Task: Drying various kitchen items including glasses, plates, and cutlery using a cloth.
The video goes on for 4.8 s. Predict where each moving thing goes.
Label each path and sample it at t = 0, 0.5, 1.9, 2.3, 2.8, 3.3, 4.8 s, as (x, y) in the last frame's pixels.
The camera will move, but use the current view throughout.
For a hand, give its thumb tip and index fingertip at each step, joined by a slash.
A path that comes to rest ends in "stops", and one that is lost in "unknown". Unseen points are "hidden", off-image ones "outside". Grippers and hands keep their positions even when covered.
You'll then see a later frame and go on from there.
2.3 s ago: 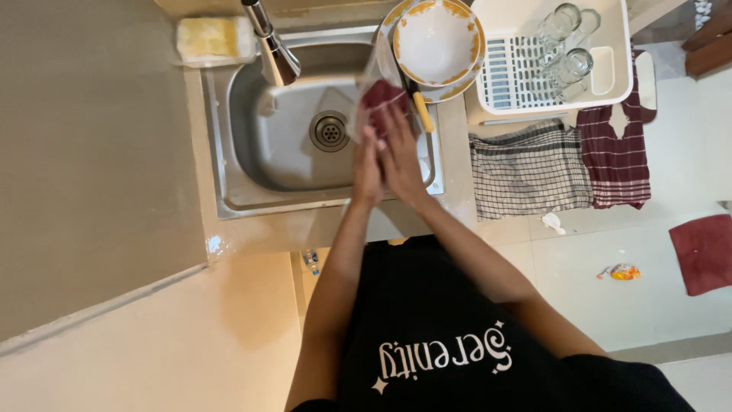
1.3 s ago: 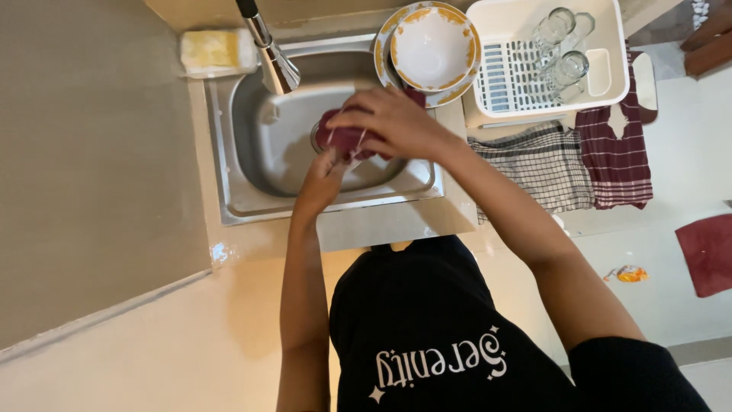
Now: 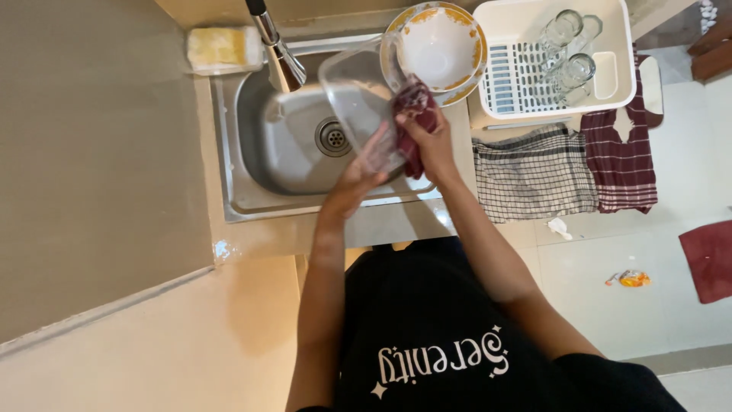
clear plastic container lid: (364, 105) (377, 101) (454, 153) (503, 146) outside (526, 9) (511, 13)
maroon checked drying cloth: (415, 120) (422, 124) (445, 147) (482, 156) (462, 152) (468, 138) (520, 127)
left hand: (380, 159)/(380, 125) (353, 123)/(329, 102) (422, 144)/(435, 136) (480, 144)/(478, 136) (460, 144)/(443, 135) (472, 137)/(433, 121) (400, 67)/(394, 69)
right hand: (400, 121)/(409, 101) (413, 135)/(436, 108) (451, 135)/(433, 120) (552, 112)/(527, 112) outside (545, 1)/outside (524, 123)/(521, 121)

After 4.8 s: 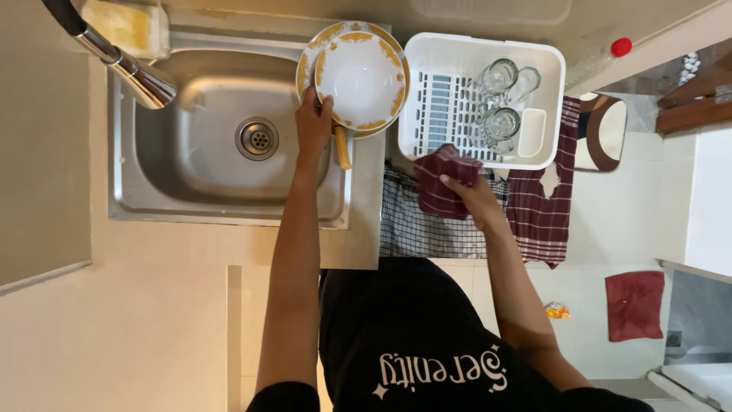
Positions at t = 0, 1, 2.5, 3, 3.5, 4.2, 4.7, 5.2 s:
maroon checked drying cloth: (444, 181) (418, 139) (470, 201) (339, 198) (233, 200) (223, 192) (259, 165) (273, 168)
white bowl with yellow rim: (360, 79) (348, 71) (250, 115) (215, 139) (240, 145) (262, 171) (270, 186) (264, 167)
left hand: (329, 98)/(323, 98) (321, 98)/(320, 92) (245, 159)/(214, 127) (199, 174)/(168, 134) (211, 179)/(214, 159) (213, 191)/(229, 163) (220, 173)/(238, 156) (212, 165)/(229, 144)
right hand: (445, 179)/(449, 173) (399, 98)/(407, 101) (471, 186)/(483, 179) (346, 193)/(351, 171) (231, 199)/(245, 155) (238, 218)/(229, 187) (272, 199)/(246, 176) (280, 207)/(268, 179)

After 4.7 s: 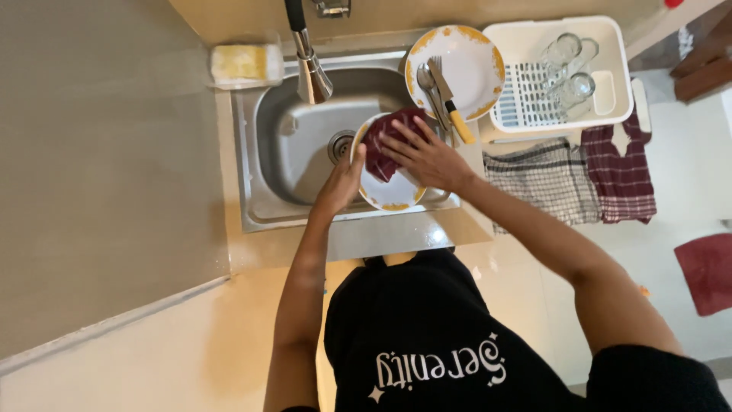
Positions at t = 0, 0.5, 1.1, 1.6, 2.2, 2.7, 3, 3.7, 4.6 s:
maroon checked drying cloth: (389, 140) (398, 142) (440, 108) (450, 113) (453, 119) (452, 127) (450, 129) (441, 153) (450, 117)
white bowl with yellow rim: (392, 161) (387, 144) (405, 126) (404, 121) (400, 118) (415, 115) (411, 116) (421, 118) (435, 128)
left hand: (360, 147)/(360, 140) (354, 141)/(354, 129) (378, 127)/(376, 104) (386, 117)/(371, 105) (373, 111)/(372, 106) (385, 127)/(384, 119) (383, 120)/(385, 121) (388, 129)/(387, 119) (406, 137)/(396, 124)
right hand: (400, 171)/(378, 151) (405, 178)/(395, 153) (424, 117)/(438, 82) (441, 112)/(453, 93) (447, 115)/(456, 104) (449, 120)/(455, 112) (440, 121)/(447, 113) (435, 140)/(436, 137) (437, 113)/(485, 92)

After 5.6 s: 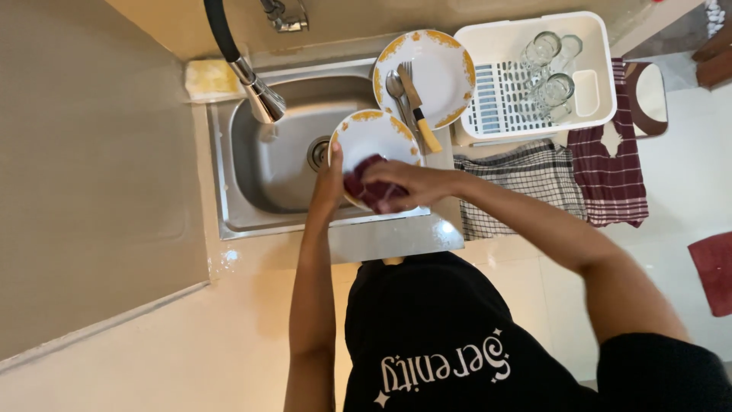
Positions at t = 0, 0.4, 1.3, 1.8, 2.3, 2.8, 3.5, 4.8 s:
maroon checked drying cloth: (372, 183) (416, 166) (367, 120) (353, 140) (399, 115) (366, 152) (389, 163) (387, 202)
white bowl with yellow rim: (375, 158) (377, 160) (366, 151) (367, 154) (377, 147) (390, 146) (378, 147) (375, 161)
left hand: (333, 144)/(350, 138) (318, 132)/(355, 149) (341, 146)/(354, 137) (338, 150)/(351, 144) (329, 152)/(346, 142) (344, 157)/(358, 142) (331, 162)/(351, 147) (320, 142)/(360, 147)
right hand: (381, 200)/(364, 181) (400, 194)/(392, 171) (367, 164)/(359, 121) (369, 137)/(351, 113) (412, 115)/(398, 103) (364, 170)/(354, 150) (373, 183)/(378, 154) (401, 208)/(387, 189)

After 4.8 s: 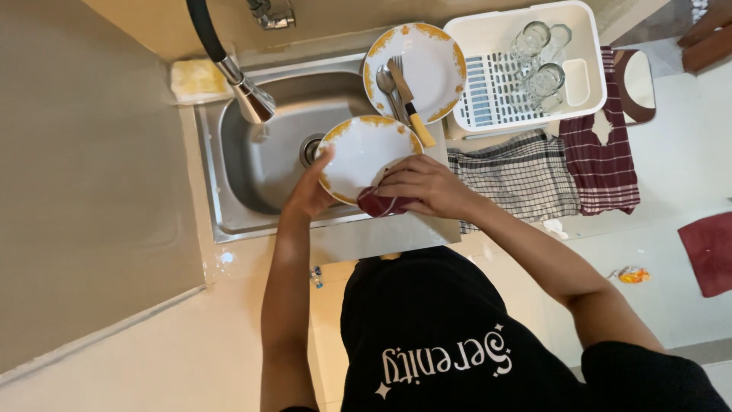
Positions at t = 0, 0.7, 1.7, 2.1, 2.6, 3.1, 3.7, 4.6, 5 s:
maroon checked drying cloth: (383, 201) (364, 180) (382, 178) (363, 173) (380, 121) (353, 157) (349, 174) (375, 147) (383, 131)
white bowl with yellow rim: (369, 160) (381, 140) (360, 155) (363, 142) (372, 157) (375, 134) (363, 122) (368, 137) (367, 135)
left hand: (314, 143)/(354, 147) (335, 159)/(363, 156) (322, 145)/(335, 140) (322, 147)/(339, 139) (330, 147)/(344, 143) (330, 155)/(358, 140) (308, 143)/(349, 133) (319, 148)/(346, 131) (321, 150)/(349, 132)
right hand: (397, 207)/(382, 188) (363, 177)/(365, 158) (387, 177)/(381, 163) (369, 177)/(356, 160) (379, 151)/(358, 140) (353, 150)/(355, 141) (358, 201)/(343, 164) (382, 118)/(389, 120) (390, 172)/(388, 160)

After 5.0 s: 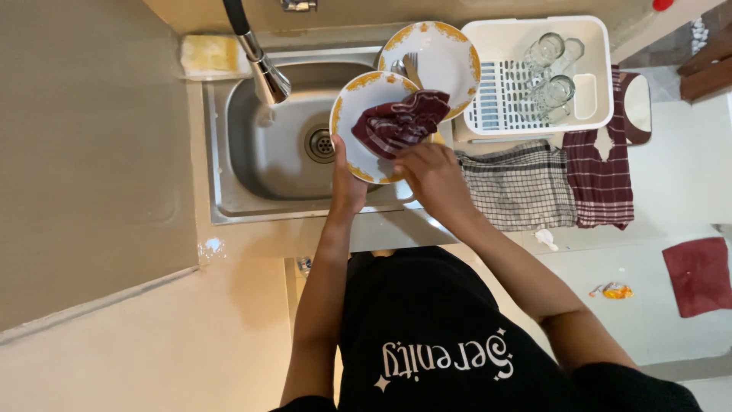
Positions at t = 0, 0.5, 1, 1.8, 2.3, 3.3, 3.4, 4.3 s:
maroon checked drying cloth: (399, 122) (388, 128) (367, 177) (390, 162) (456, 145) (468, 147) (478, 136) hidden
white bowl with yellow rim: (380, 127) (387, 130) (380, 138) (369, 160) (404, 162) (472, 138) (470, 147) (483, 157)
left hand: (333, 139)/(361, 123) (341, 142)/(360, 125) (337, 144)/(358, 137) (332, 140)/(351, 146) (354, 129)/(391, 140) (435, 148)/(444, 132) (442, 152)/(452, 138) (437, 146)/(457, 140)
right hand: (403, 165)/(402, 152) (377, 161)/(386, 132) (381, 194)/(363, 170) (399, 213)/(389, 175) (436, 188)/(429, 148) (453, 180)/(456, 146) (467, 167)/(471, 129) (495, 171)/(479, 167)

